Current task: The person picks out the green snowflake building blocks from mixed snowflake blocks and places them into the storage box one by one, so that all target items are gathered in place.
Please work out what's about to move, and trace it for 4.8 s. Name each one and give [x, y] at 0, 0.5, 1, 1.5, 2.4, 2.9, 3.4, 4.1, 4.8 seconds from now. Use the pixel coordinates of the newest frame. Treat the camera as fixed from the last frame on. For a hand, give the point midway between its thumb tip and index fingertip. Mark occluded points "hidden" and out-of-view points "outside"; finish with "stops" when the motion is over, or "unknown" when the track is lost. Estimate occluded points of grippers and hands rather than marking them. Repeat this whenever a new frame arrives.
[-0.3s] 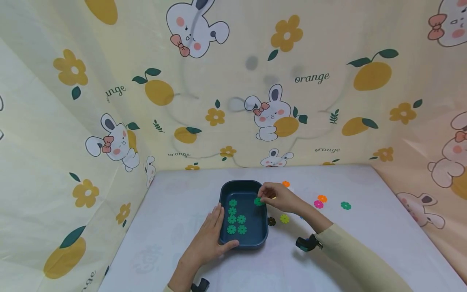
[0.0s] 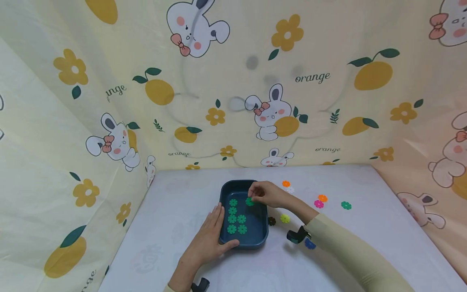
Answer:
green snowflake block: [250, 201] [241, 207] [241, 210] stops
green snowflake block: [346, 205] [346, 205] [346, 205] [346, 205] hidden hidden [345, 204] [313, 201] [270, 197]
right hand: [255, 199] [246, 202] [245, 205] [249, 200] [318, 196] [347, 203] [350, 205] [316, 200] [274, 195]

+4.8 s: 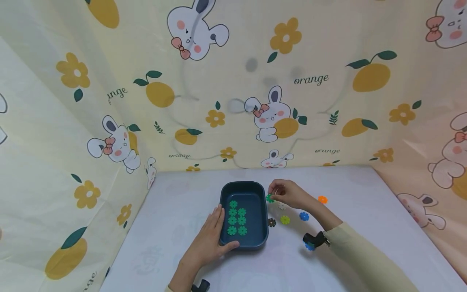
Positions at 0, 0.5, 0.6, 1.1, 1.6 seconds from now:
green snowflake block: [270, 198] [248, 196] [246, 197] [242, 201] [242, 204]
right hand: [274, 196] [253, 194] [251, 195] [246, 198] [246, 201]

